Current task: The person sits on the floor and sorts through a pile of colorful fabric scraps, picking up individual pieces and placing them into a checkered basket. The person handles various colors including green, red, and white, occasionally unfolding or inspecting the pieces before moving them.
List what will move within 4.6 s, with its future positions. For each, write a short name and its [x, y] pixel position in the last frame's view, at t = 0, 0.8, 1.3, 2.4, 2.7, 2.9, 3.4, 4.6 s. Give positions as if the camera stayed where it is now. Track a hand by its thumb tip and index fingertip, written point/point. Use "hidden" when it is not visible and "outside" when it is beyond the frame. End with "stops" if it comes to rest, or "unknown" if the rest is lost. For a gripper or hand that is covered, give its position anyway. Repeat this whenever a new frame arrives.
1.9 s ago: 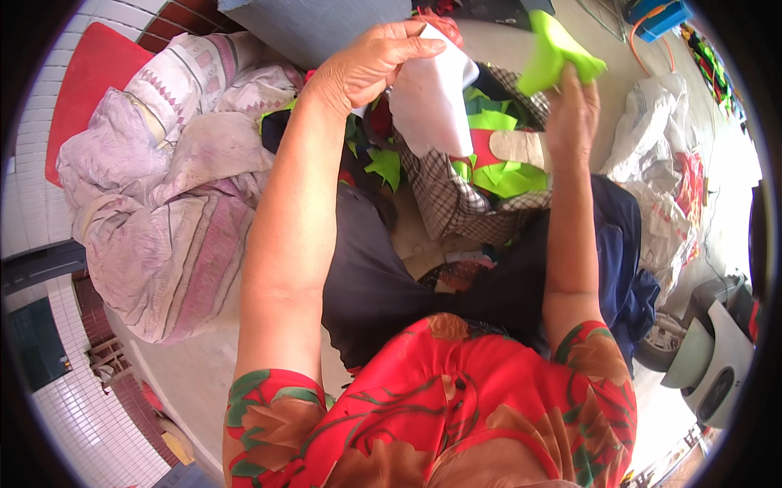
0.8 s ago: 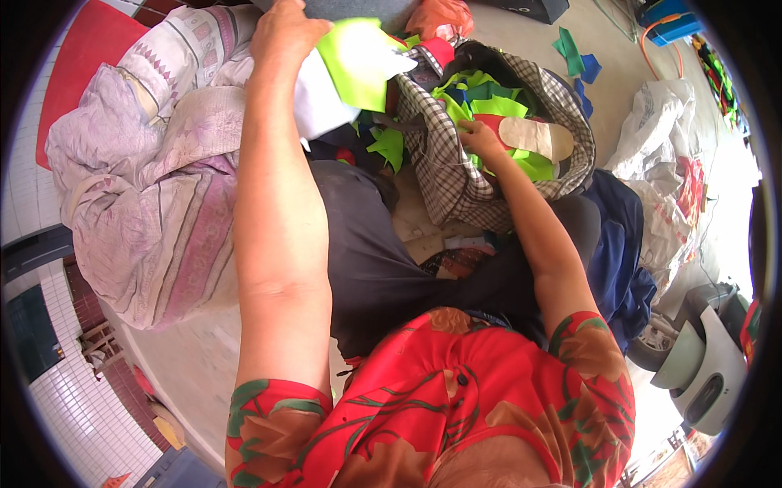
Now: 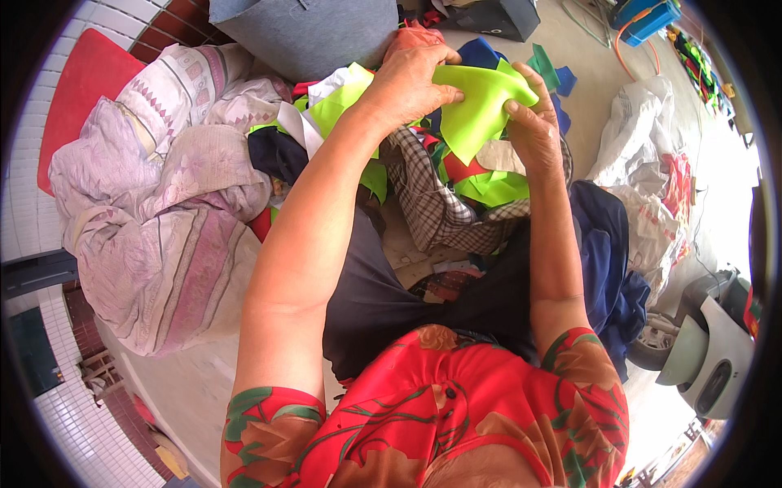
neon green fabric piece: [479, 104] [496, 108] [509, 108] [433, 80] [430, 113] [460, 107] [381, 80] [334, 105]
small neon green fabric scrap: hidden hidden [488, 151] [467, 121] [491, 102] [499, 97] [391, 62] hidden
dark green fabric strip: hidden hidden hidden hidden [469, 142] [469, 142] [469, 142] [468, 82]
left hand: [458, 90]/[454, 65] [467, 82]/[462, 74] [497, 126]/[483, 78] [431, 29]/[439, 42] [450, 61]/[444, 72] [480, 79]/[470, 88] [363, 52]/[350, 36] [458, 60]/[457, 50]
right hand: [510, 101]/[514, 64] [512, 98]/[505, 63] [510, 85]/[514, 88] [480, 124]/[484, 115] [519, 93]/[527, 83] [511, 93]/[517, 66] [490, 128]/[489, 106] [511, 99]/[504, 79]

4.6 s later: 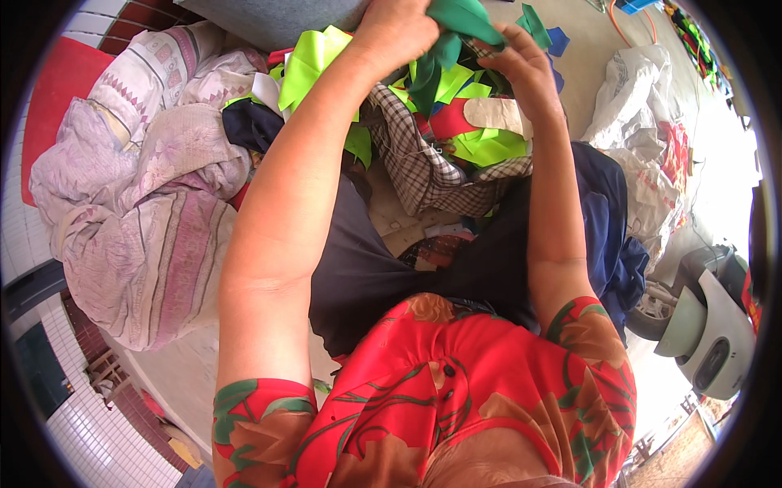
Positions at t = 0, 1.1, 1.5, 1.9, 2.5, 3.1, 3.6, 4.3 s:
dark green fabric strip: [452, 30] [386, 11] outside [403, 85] [310, 91] [276, 80] stops
beige and red insole-shaped piece: [486, 113] [494, 65] [450, 77] [344, 50] [281, 83] [312, 106] stops
neon green fabric piece: hidden hidden hidden [440, 79] [440, 79] [446, 82] [474, 54] [420, 36]
left hand: [440, 10]/[438, 0] outside/[411, 1] [496, 57]/[476, 39] outside [259, 46]/[238, 56] [362, 10]/outside [465, 73]/[447, 40] outside
right hand: [502, 52]/[493, 32] [529, 48]/[521, 44] [513, 40]/[502, 26] [529, 32]/[518, 25] [464, 124]/[454, 96] [478, 87]/[477, 79] [503, 43]/[477, 46] [468, 118]/[464, 110]

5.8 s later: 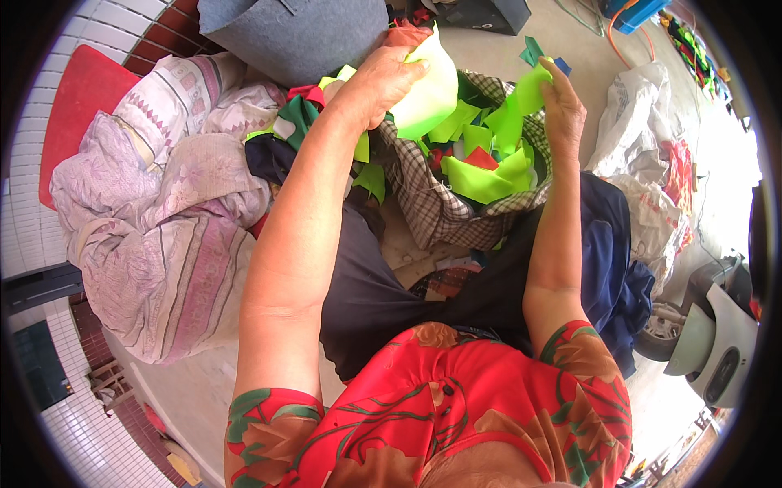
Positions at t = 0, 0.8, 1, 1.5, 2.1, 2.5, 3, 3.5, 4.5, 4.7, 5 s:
large neon green fabric piece: [516, 107] [413, 90] [402, 82] [403, 108] [447, 73] [459, 75] [467, 79] [472, 68] [452, 82] [450, 82] [376, 75]
left hand: [431, 66]/[436, 63] [399, 24]/[429, 38] [356, 14]/[400, 20] [353, 18]/[392, 26] [332, 16]/[366, 15] [356, 21]/[381, 25] [360, 28]/[381, 35] [361, 30]/[380, 37] [434, 43]/[439, 50] [458, 63]/[455, 52] [345, 39]/[343, 28]
right hand: [544, 84]/[545, 64] [555, 66]/[552, 41] [493, 94]/[497, 59] [463, 138]/[456, 117] [564, 82]/[553, 79] [576, 72]/[561, 66] [577, 74]/[567, 66] [581, 74]/[573, 67] [490, 81]/[497, 69] [455, 104]/[457, 89] [504, 112]/[504, 100]

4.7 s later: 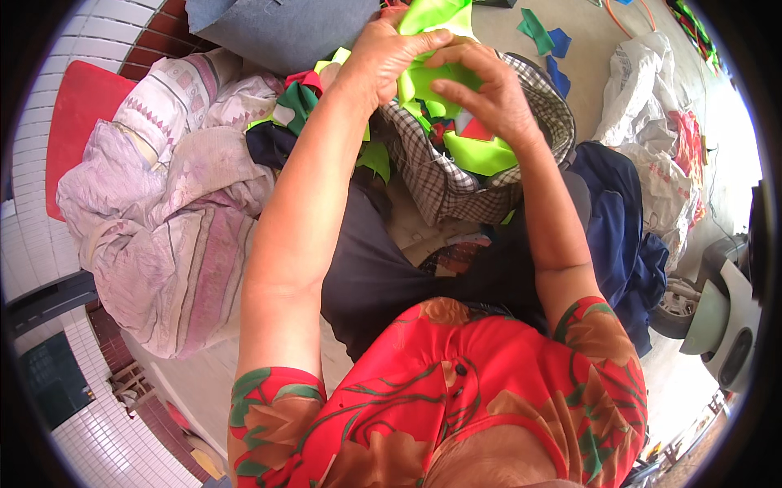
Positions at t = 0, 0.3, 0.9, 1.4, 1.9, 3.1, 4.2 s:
large neon green fabric piece: [437, 49] [364, 50] [284, 123] stops
wide neon green fabric piece: [480, 154] [480, 154] [479, 149] [464, 76] [493, 85] [449, 76] [413, 62]
left hand: [447, 31]/[444, 22] [333, 20]/[330, 9] [273, 50]/[255, 45] [434, 76]/[426, 52] [474, 91]/[466, 71] [470, 34]/[468, 20] [385, 7]/[409, 21]
right hand: [447, 73]/[448, 58] [503, 82]/[503, 70] [483, 146]/[476, 132] [492, 72]/[483, 67] [525, 56]/[496, 51] [476, 90]/[463, 62] [459, 98]/[452, 72]

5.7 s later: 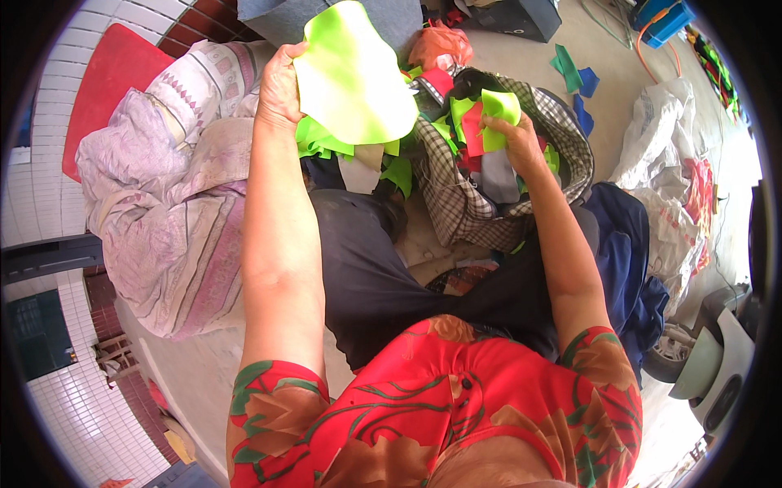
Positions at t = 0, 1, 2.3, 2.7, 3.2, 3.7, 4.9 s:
wide neon green fabric piece: [352, 76] [310, 123] stops
small neon green fabric piece: [499, 116] [495, 109] [339, 92] hidden hidden hidden hidden
gray fabric piece: [499, 177] [499, 177] [499, 177] [499, 177] [492, 177] [488, 139] [507, 114]
left hand: [298, 43]/[330, 43] [309, 61]/[298, 63] [328, 78]/[326, 66] [376, 66]/[357, 47] [417, 86]/[401, 70] [428, 92]/[415, 75] [499, 69]/[496, 74]
right hand: [490, 119]/[486, 106] [499, 115]/[489, 98] [515, 107]/[513, 99] [504, 130]/[508, 117] [497, 174]/[511, 153] [508, 124]/[508, 116] [546, 98]/[542, 103]

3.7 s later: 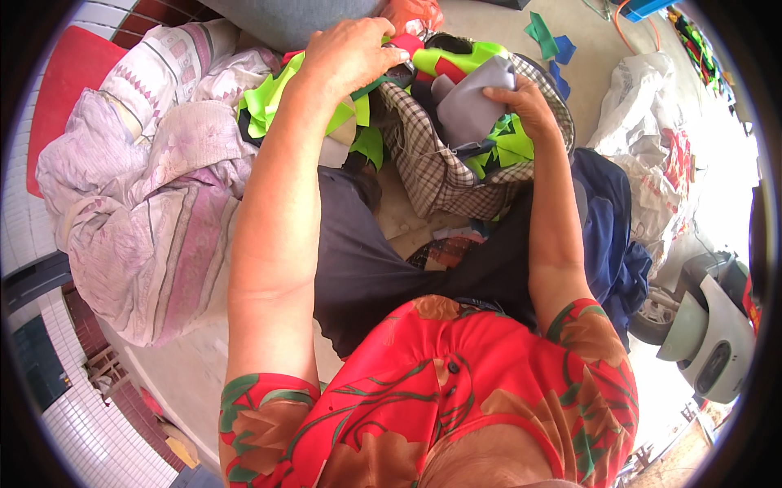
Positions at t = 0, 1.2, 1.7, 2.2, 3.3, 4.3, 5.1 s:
gray fabric piece: [474, 104] [492, 77] [452, 56] [374, 39] [317, 90] stops
red fabric piece: hidden hidden [518, 77] [520, 87] [538, 68] [507, 87] [315, 61]
left hand: [403, 56]/[388, 39] [482, 31]/[479, 37] outside/[434, 3] outside [149, 34]/[141, 46] [499, 78]/[513, 62] [305, 43]/[303, 33]
right hand: [488, 89]/[486, 81] [529, 63]/[523, 68] [519, 65]/[521, 65] [522, 62]/[525, 75] [573, 53]/[557, 36] [539, 53]/[502, 22] [508, 91]/[509, 75]

